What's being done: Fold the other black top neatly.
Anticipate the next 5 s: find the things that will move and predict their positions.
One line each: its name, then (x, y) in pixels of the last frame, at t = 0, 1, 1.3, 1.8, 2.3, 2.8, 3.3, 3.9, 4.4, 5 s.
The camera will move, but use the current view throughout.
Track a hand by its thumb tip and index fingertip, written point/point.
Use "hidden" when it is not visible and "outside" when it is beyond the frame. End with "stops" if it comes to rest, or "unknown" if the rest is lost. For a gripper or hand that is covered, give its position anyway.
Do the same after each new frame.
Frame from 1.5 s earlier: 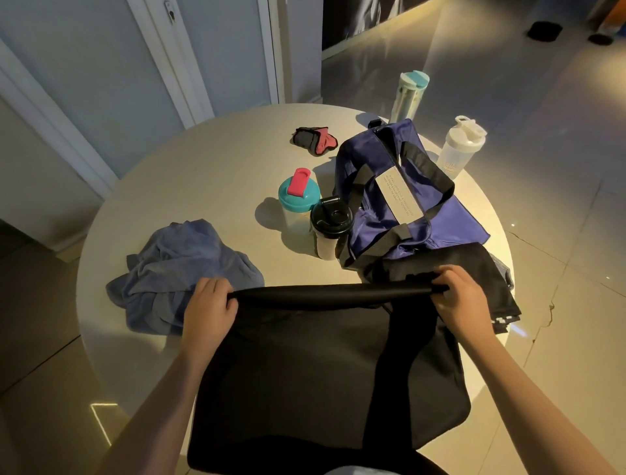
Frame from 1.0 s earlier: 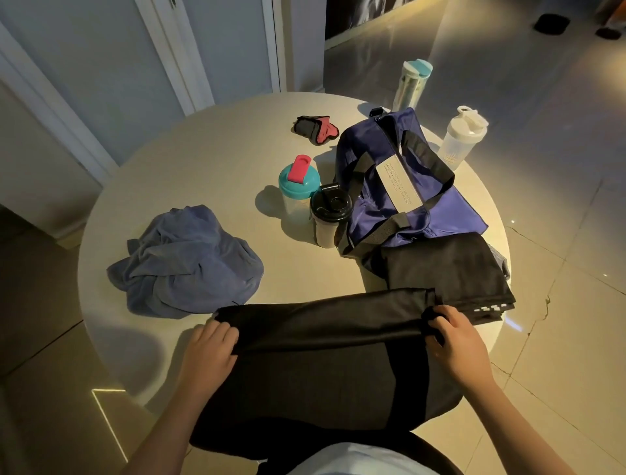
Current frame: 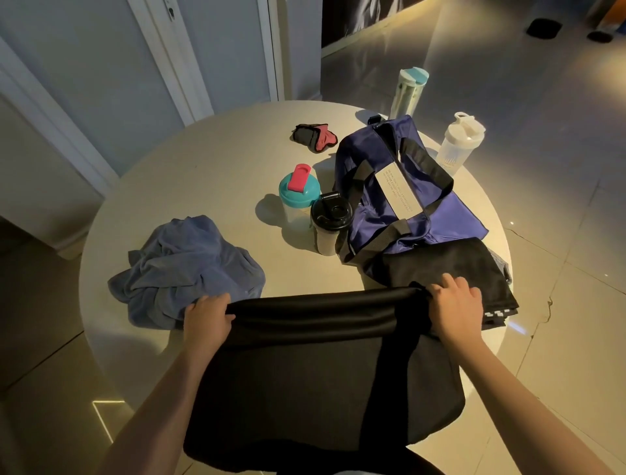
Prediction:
black top: (323, 374) (318, 367) (324, 375) (324, 377) (324, 381) (326, 381) (316, 341) (310, 371) (305, 375) (298, 376)
left hand: (232, 311)/(225, 312) (212, 335)/(216, 319) (215, 376)/(221, 352) (234, 346)/(228, 318) (229, 320)/(229, 315) (245, 346)/(235, 325) (224, 296)/(225, 284) (187, 350)/(197, 339) (203, 364)/(198, 366) (208, 370)/(186, 367)
right hand: (442, 309)/(438, 302) (441, 296)/(434, 292) (434, 333)/(429, 321) (435, 334)/(433, 298) (436, 332)/(433, 321) (430, 317)/(430, 313) (427, 290)/(428, 283) (431, 366)/(425, 351) (403, 370)/(408, 383) (381, 379)/(392, 342)

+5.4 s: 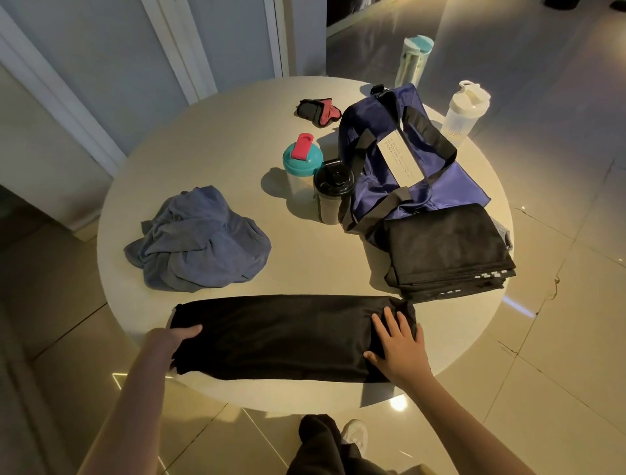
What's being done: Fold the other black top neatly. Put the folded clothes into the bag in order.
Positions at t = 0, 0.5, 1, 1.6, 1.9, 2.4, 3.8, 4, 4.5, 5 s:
black top: (291, 338) (294, 339) (332, 336) (332, 340) (328, 336) (337, 338) (414, 189) (433, 161) (462, 138) (459, 102)
purple duffel bag: (403, 162) (403, 162) (403, 162) (403, 162) (403, 162) (403, 162) (403, 162) (403, 162) (397, 174) (410, 168)
left hand: (204, 331)/(175, 344) (201, 318)/(187, 311) (315, 319)/(315, 298) (389, 344)/(394, 325) (373, 344)/(377, 332) (303, 333)/(273, 315) (407, 208)/(417, 197) (423, 178)/(432, 167) (413, 126)/(393, 111) (444, 90)/(445, 101)
right hand: (362, 346)/(375, 308) (368, 357)/(372, 318) (390, 352)/(393, 322) (403, 319)/(382, 339) (386, 327)/(391, 345) (376, 321)/(400, 311) (418, 190)/(417, 187) (439, 164)/(438, 166) (470, 131)/(472, 131) (460, 113)/(470, 87)

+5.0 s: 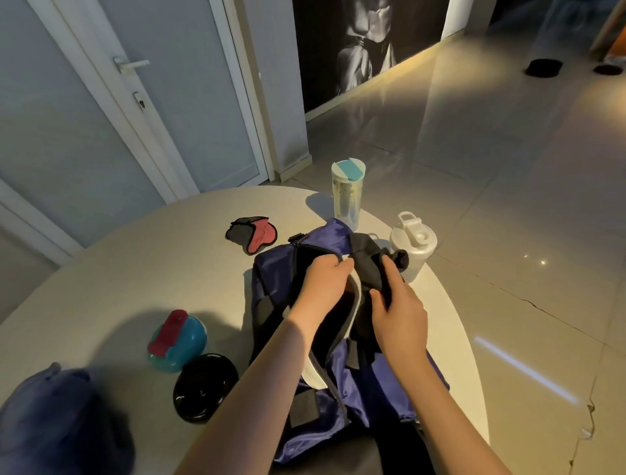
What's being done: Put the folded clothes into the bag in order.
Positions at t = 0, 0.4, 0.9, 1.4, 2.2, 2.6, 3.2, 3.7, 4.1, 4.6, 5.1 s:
black top: (372, 274) (370, 269) (367, 249) (371, 216) (379, 277) (388, 234) (313, 283) (317, 277) (283, 285) (286, 296) (292, 285)
purple duffel bag: (333, 338) (332, 338) (337, 337) (331, 319) (334, 327) (335, 324) (322, 331) (326, 332) stops
left hand: (351, 259)/(348, 278) (347, 276)/(364, 272) (253, 317)/(252, 305) (232, 287)/(235, 272) (251, 288)/(255, 265) (258, 288)/(263, 265) (244, 287)/(252, 258) (237, 286)/(246, 260) (236, 283)/(243, 257) (242, 285)/(245, 256) (305, 309)/(304, 299)
right hand: (375, 289)/(386, 254) (355, 297)/(368, 264) (372, 278)/(367, 252) (375, 241)/(373, 220) (381, 262)/(376, 262) (400, 220)/(399, 206) (340, 270)/(334, 254) (357, 264)/(352, 247) (301, 282)/(295, 270) (309, 286)/(304, 273) (359, 290)/(343, 268)

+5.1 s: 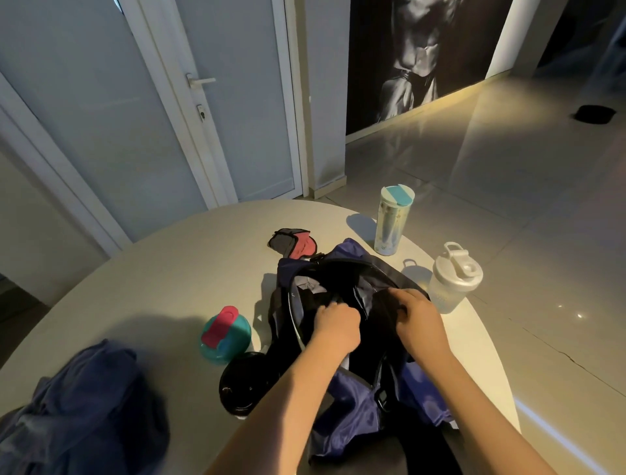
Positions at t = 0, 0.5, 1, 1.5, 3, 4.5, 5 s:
black top: (337, 299) (341, 308) (335, 307) (337, 310) (339, 315) (336, 332) (336, 332)
folded black garment with white marks: (391, 456) (391, 456) (391, 456) (391, 456) hidden outside outside
left hand: (348, 323)/(347, 314) (353, 342)/(332, 299) (361, 327)/(357, 298) (373, 326)/(362, 309) (369, 349)/(355, 319) outside outside
right hand: (405, 313)/(389, 289) (427, 318)/(413, 289) (418, 317)/(409, 292) (427, 322)/(413, 297) (432, 334)/(417, 301) outside outside

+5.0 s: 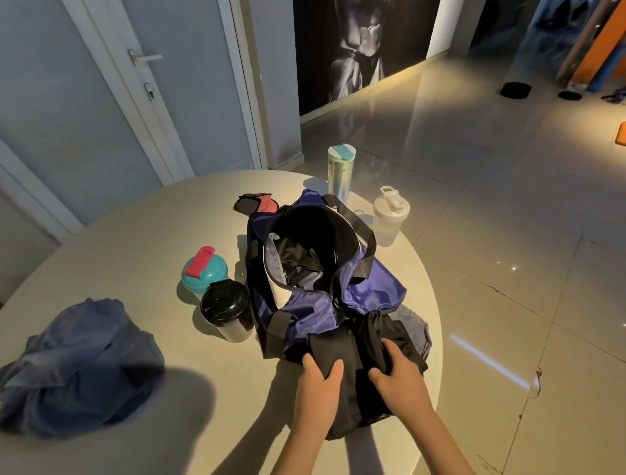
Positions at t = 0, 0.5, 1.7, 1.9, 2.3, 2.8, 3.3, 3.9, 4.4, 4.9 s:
folded black garment with white marks: (356, 370) (355, 379) (353, 378) (352, 373) (335, 315) (311, 247) (285, 231) (292, 239) (310, 247) (310, 252)
left hand: (337, 356)/(321, 357) (335, 359)/(316, 352) (354, 389)/(343, 340) (335, 353)/(310, 326) (318, 301)/(333, 294) (277, 247)/(281, 240) (257, 236)/(253, 216) (268, 252)/(264, 236) (314, 259)/(309, 235) (322, 273)/(315, 247)
right hand: (371, 369)/(378, 338) (363, 359)/(396, 319) (372, 377)/(369, 338) (361, 378)/(369, 342) (318, 322)/(332, 285) (324, 249)/(330, 227) (292, 233)/(298, 222) (314, 242)/(312, 232) (346, 229)/(337, 207) (356, 236)/(349, 212)

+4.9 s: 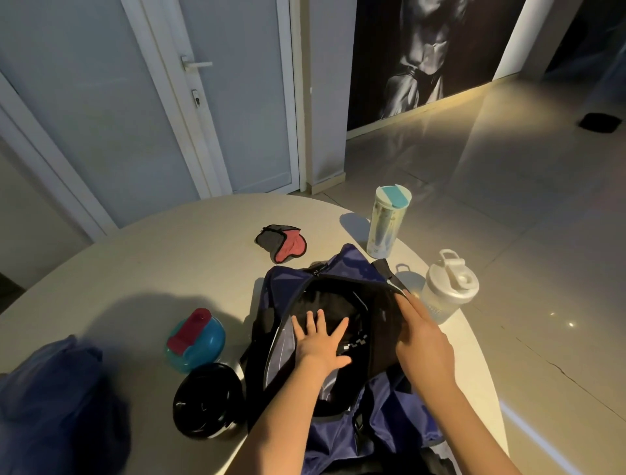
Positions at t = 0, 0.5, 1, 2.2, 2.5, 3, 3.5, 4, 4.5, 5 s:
folded black garment with white marks: (335, 323) (337, 323) (336, 325) (318, 343) stops
folded black garment: (391, 464) (391, 464) (391, 464) outside outside outside outside outside outside outside
purple duffel bag: (337, 362) (345, 369) (343, 370) (337, 375) stops
left hand: (347, 355)/(343, 315) (337, 334)/(337, 302) (354, 352)/(346, 319) outside outside outside outside outside outside outside
right hand: (401, 328)/(396, 290) (421, 350)/(399, 306) (419, 356)/(401, 312) outside outside outside outside outside outside outside

